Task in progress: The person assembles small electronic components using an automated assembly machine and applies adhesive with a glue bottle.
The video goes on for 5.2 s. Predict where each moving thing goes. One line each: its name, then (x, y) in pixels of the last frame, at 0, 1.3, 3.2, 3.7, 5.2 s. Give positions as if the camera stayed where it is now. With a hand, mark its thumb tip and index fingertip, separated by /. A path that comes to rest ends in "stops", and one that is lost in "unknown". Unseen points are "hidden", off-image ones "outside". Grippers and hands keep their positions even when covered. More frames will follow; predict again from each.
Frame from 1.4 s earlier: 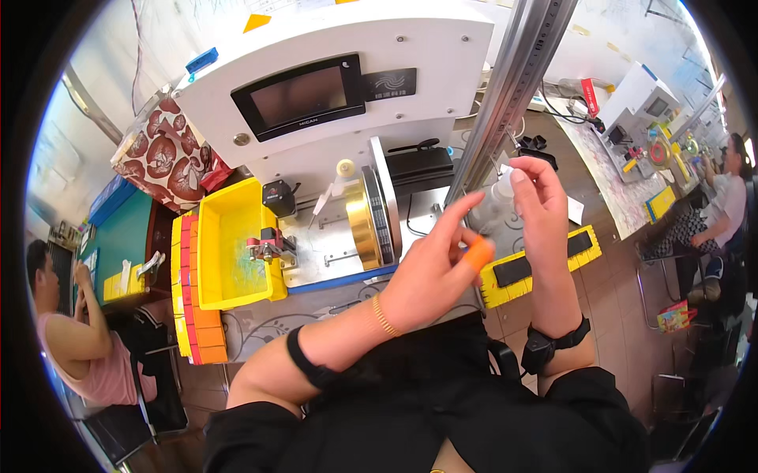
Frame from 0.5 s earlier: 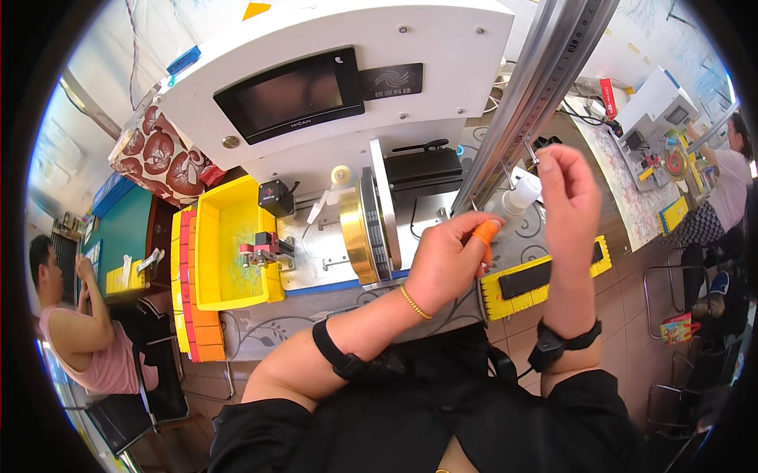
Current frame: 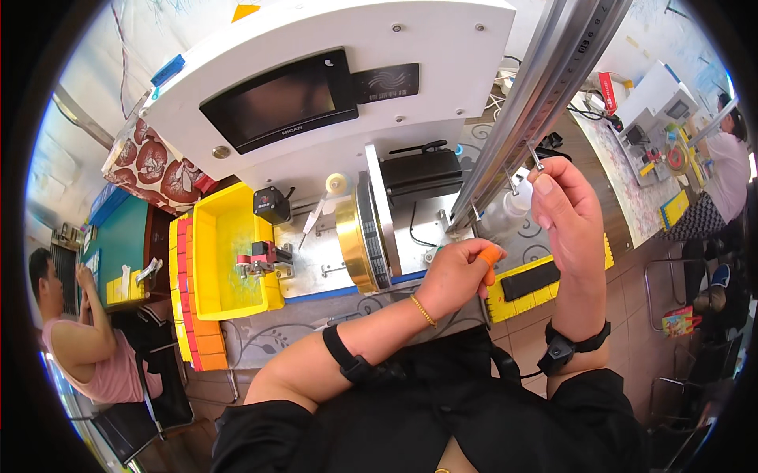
left hand: (496, 251)/(503, 258) (491, 325)/(517, 288) (485, 318)/(511, 284) (515, 246)/(558, 257) (426, 301)/(430, 317)
right hand: (538, 181)/(532, 173) (597, 278)/(599, 281) (575, 373)/(576, 373) (561, 316)/(559, 313) (498, 230)/(487, 227)

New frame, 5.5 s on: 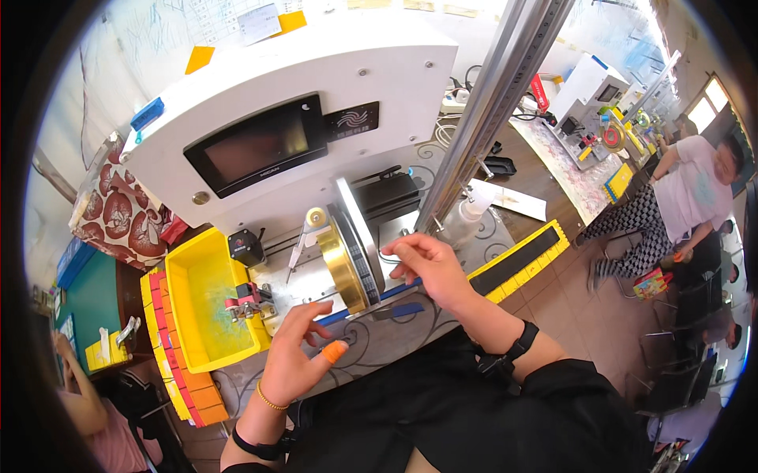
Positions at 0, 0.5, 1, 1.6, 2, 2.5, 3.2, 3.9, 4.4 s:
left hand: (341, 338)/(335, 310) (325, 272)/(334, 264) (296, 313)/(295, 308) (282, 328)/(275, 324) (321, 338)/(320, 327) (286, 277)/(298, 258) (314, 286)/(322, 274) (290, 277)/(297, 274) (278, 293)/(289, 284)
right hand: (400, 244)/(391, 246) (342, 258)/(337, 255) (388, 328)/(373, 317) (277, 300)/(282, 294) (279, 295)/(281, 287) (299, 219)/(321, 210) (302, 276)/(297, 277) (306, 298)/(291, 277) (286, 290)/(283, 291)

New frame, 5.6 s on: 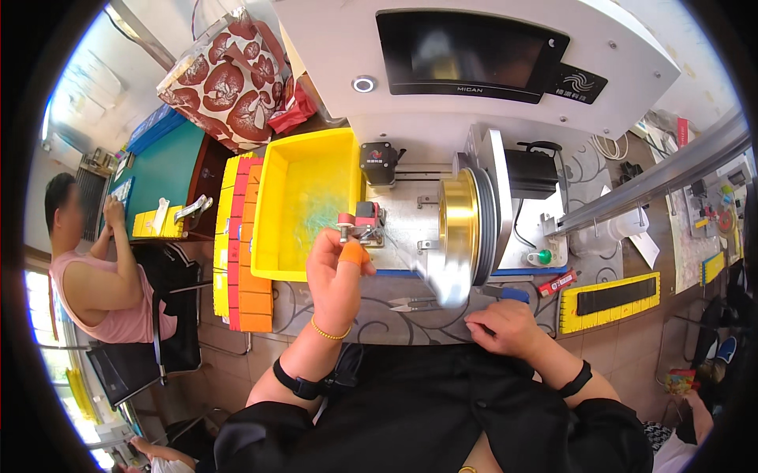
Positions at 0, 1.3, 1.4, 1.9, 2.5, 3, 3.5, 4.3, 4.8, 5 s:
white glue bottle with needle tip: (627, 225) (627, 225) (627, 225) (627, 225) (627, 225) (627, 225) (628, 220) (481, 182) (419, 156) (420, 173)
left hand: (351, 243)/(352, 247) (376, 238)/(369, 245) (376, 238)/(368, 246) (368, 245)/(363, 250) (370, 246)/(363, 252) (341, 244)/(341, 250) (353, 242)/(359, 245) (385, 256)/(379, 249) stops
right hand: (472, 326)/(472, 322) (480, 315)/(481, 313) (481, 315)/(482, 313) (478, 319)/(478, 316) (477, 319)/(478, 316) (575, 300)/(582, 291) (629, 221)/(640, 213) (500, 181)/(489, 129) (423, 147)/(428, 132) (422, 184)/(438, 138)

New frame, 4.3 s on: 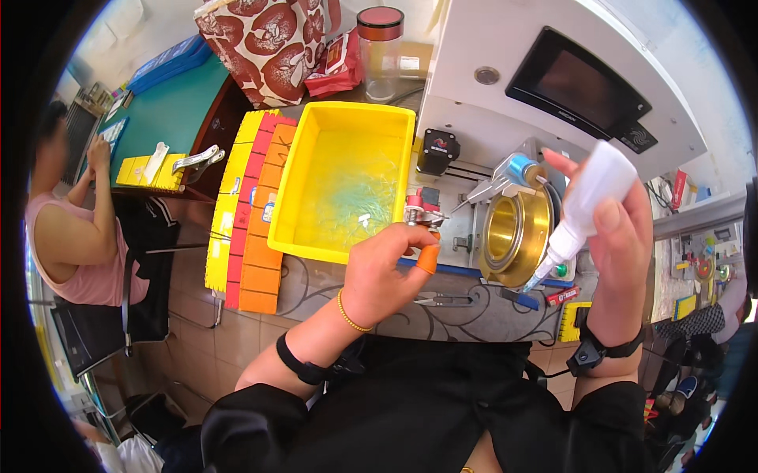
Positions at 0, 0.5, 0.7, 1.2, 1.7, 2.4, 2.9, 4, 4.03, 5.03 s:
white glue bottle with needle tip: (589, 201) (542, 166) (545, 183) (557, 206) (529, 208) (548, 215) (546, 208) (637, 252) stops
small metal thread snips: (445, 300) (445, 300) (445, 300) (445, 300) (445, 300) (445, 300) (445, 300) (445, 300) (445, 300) (484, 322)
right hand: (604, 204)/(578, 156) (542, 156)/(529, 141) (543, 190)/(533, 148) (548, 226)/(557, 177) (503, 232)/(533, 190) (530, 234)/(556, 182) (528, 227)/(556, 178) (638, 260)/(654, 252) (638, 271)/(654, 262) (479, 329)/(487, 322)

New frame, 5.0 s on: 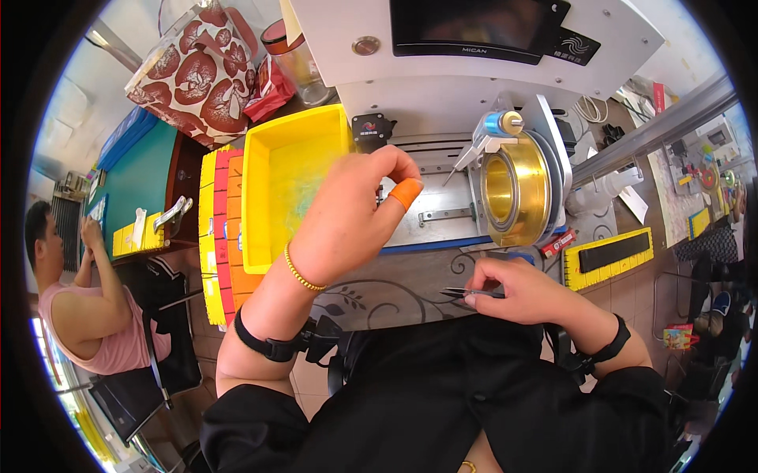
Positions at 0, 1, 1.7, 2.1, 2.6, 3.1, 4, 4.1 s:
small metal thread snips: (471, 293) (407, 198) (409, 250) (411, 262) stops
left hand: (411, 187)/(407, 183) (380, 174)/(378, 173) (366, 169)/(364, 170) (285, 196)/(272, 184) (340, 207)/(337, 189) (324, 213)/(327, 199) (343, 209)/(340, 191) (343, 208)/(340, 192)
right hand: (469, 302)/(479, 292) (418, 216)/(438, 207) (419, 258)/(437, 243) (407, 241)/(410, 218) (409, 201)/(407, 193) (383, 210)/(392, 199) (416, 201)/(416, 198) (415, 201)/(415, 198)

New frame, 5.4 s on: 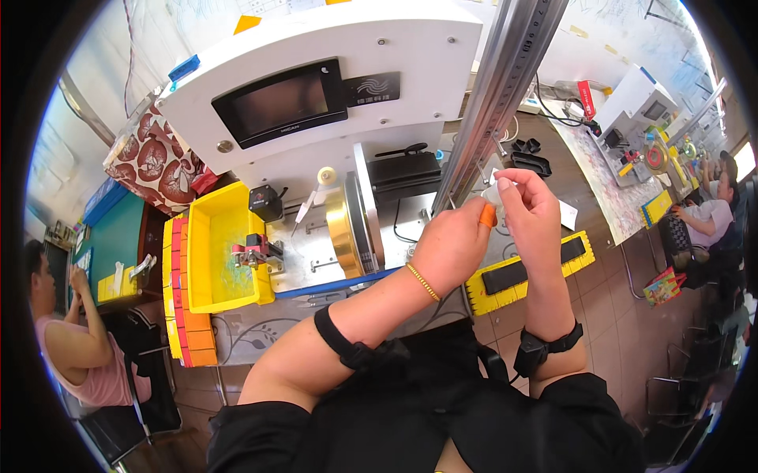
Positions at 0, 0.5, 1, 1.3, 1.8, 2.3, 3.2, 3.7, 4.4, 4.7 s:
left hand: (487, 214)/(483, 215) (479, 226)/(479, 239) (468, 238)/(474, 257) (466, 251)/(472, 266) (470, 255)/(473, 271) (476, 273)/(475, 280) (480, 317)/(502, 281) stops
right hand: (501, 183)/(496, 176) (487, 193)/(481, 192) (502, 149)/(502, 145) (499, 165)/(501, 159) (502, 171)/(493, 171) (519, 157)/(516, 153) (577, 277)/(578, 279) (569, 275)/(572, 276) (535, 295)/(539, 294) (566, 295)/(565, 300)

